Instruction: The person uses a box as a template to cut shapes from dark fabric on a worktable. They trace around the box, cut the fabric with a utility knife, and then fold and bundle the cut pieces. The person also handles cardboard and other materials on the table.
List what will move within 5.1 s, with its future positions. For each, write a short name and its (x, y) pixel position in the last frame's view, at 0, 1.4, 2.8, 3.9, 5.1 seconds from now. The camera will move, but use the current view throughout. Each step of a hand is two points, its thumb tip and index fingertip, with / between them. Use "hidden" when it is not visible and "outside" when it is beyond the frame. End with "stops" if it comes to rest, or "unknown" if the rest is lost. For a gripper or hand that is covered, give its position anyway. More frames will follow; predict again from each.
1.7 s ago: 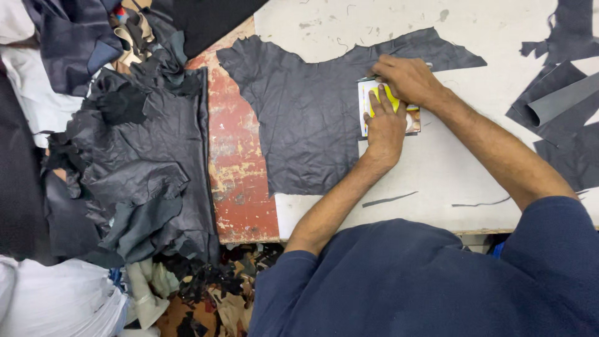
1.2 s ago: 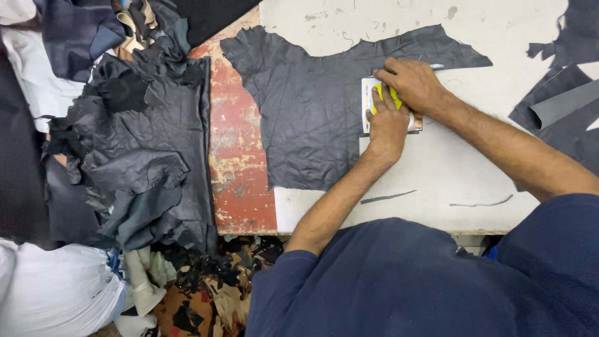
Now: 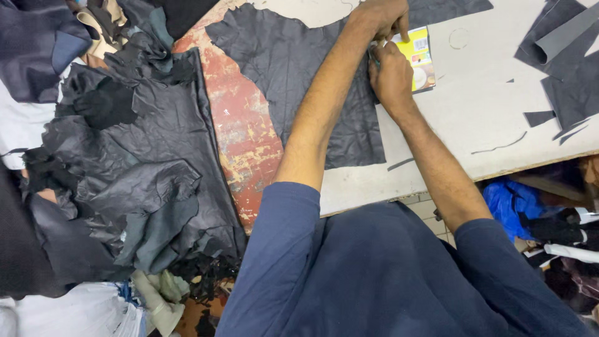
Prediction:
yellow printed cardboard template: (410, 61) (406, 64) (313, 4) (299, 12) (279, 9)
teal utility knife: (376, 58) (517, 66) hidden (481, 111) (481, 111)
square black leather cutouts: hidden hidden (382, 59) (512, 44) (569, 75)
left hand: (389, 47)/(408, 42) (384, 68)/(411, 33) (303, 15)/(297, 12) (291, 21)/(286, 14) (276, 17)/(271, 6)
right hand: (374, 61)/(374, 48) (489, 75)/(475, 67) (405, 41)/(402, 24) (523, 48)/(532, 37) (593, 81)/outside

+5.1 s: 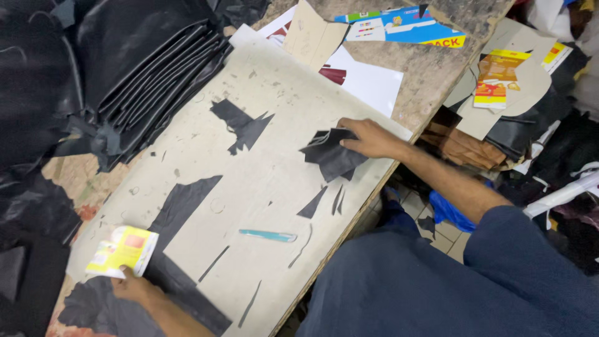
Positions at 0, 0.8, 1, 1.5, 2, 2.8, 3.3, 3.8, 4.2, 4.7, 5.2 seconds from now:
yellow printed cardboard template: (122, 253) (313, 75) (409, 61) (497, 69) stops
square black leather cutouts: (329, 150) (486, 42) (548, 28) outside outside outside outside hidden hidden hidden hidden
left hand: (119, 261)/(115, 256) (298, 87)/(290, 79) (385, 70)/(373, 58) (482, 21)/outside outside outside (391, 5)/outside outside outside outside outside
right hand: (343, 144)/(340, 129) (499, 43)/(496, 37) (558, 33)/(559, 23) outside outside outside outside outside outside outside outside

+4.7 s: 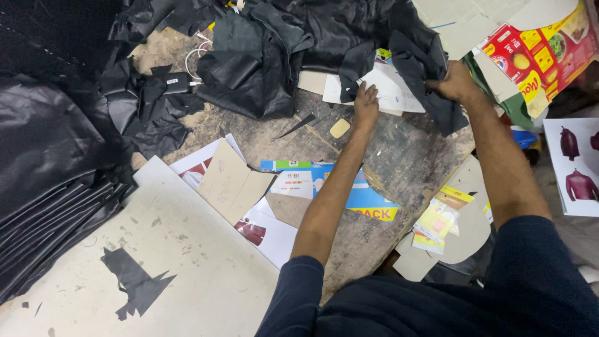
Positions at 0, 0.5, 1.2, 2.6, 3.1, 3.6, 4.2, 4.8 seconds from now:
stack of cut black leather pieces: (423, 67) (393, 93) outside (182, 329) stops
left hand: (379, 96)/(365, 67) (375, 101)/(384, 94) (237, 329)/(243, 303) outside unknown
right hand: (412, 82)/(427, 66) (398, 126)/(387, 113) (246, 336)/outside (278, 319)/(264, 320) (291, 149)/(281, 127) (208, 141)/(192, 94) outside outside

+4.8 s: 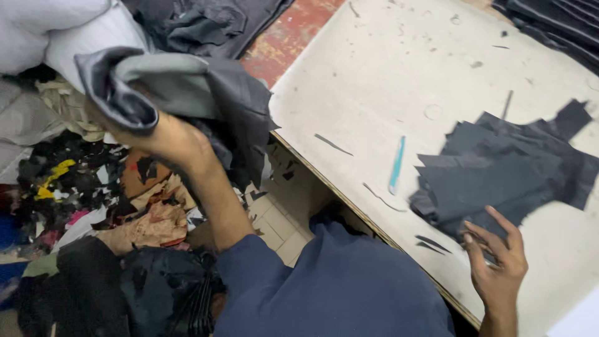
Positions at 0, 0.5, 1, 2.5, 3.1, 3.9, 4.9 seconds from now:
large irregular black leather hide: (197, 98) outside (236, 4) stops
stack of cut black leather pieces: (496, 178) (496, 178) (496, 178) (496, 178) (488, 185) (484, 187) (488, 189)
narrow black leather panels: hidden hidden hidden (481, 190) (494, 183) (358, 93) (374, 95)
left hand: (133, 92)/(102, 82) outside (201, 58)/(187, 45) (406, 182)/(424, 165) (462, 210)/(473, 196) (342, 95)/(339, 81) (374, 116)/(372, 105)
right hand: (468, 235)/(471, 225) (379, 179)/(381, 169) (361, 180)/(357, 170) (418, 229)/(431, 210) (460, 244)/(473, 227) (482, 235)/(498, 224) (465, 208)/(487, 200)

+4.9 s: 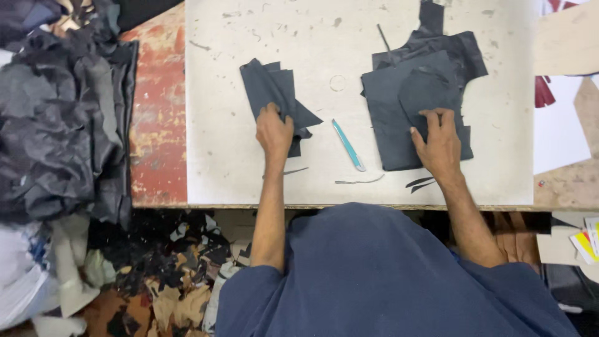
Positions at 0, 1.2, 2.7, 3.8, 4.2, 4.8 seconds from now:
stack of cut black leather pieces: (416, 108) (421, 110) (428, 92) (419, 90) (401, 90) (401, 90)
narrow black leather panels: (273, 101) (284, 92) (532, 205) (425, 92) hidden hidden
long navy leather panel: hidden hidden hidden (320, 146) (311, 137) (315, 139)
black leather panel with curved cutout: hidden hidden (386, 40) (291, 116) (282, 114) (282, 116)
left hand: (287, 117)/(278, 110) (281, 125)/(281, 104) (366, 12)/outside (255, 87)/(276, 72) (279, 151)/(286, 136) (292, 190)/(287, 150)
right hand: (411, 132)/(421, 115) (286, 107)/(284, 106) (526, 201)/(562, 196) (424, 104)/(423, 93) (314, 154)/(319, 143) (297, 168)/(307, 167)

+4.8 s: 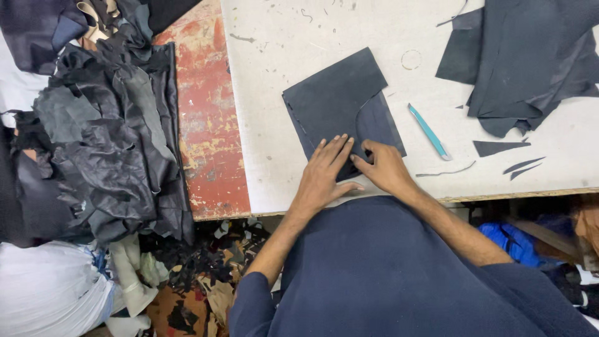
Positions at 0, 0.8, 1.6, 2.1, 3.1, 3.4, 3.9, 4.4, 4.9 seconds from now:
stack of cut black leather pieces: (524, 61) (524, 61) (524, 61) (524, 61) (535, 59) (555, 47) (512, 53) (522, 52) (506, 49)
long navy leather panel: (376, 126) (342, 128) (351, 65) (335, 80) (315, 82) (315, 88) (314, 85) (319, 83) (322, 81)
black leather panel with curved cutout: (329, 103) (326, 71) (323, 69) (501, 13) outside hidden hidden hidden hidden
left hand: (357, 187)/(349, 143) (277, 80)/(300, 53) (326, 167)/(327, 166) (350, 179)/(351, 185) (333, 186)/(332, 184) (338, 194)/(330, 188) (338, 191)/(335, 188) (342, 189)/(339, 185) (343, 184)/(341, 186)
right hand: (355, 160)/(365, 157) (368, 131)/(404, 89) unknown

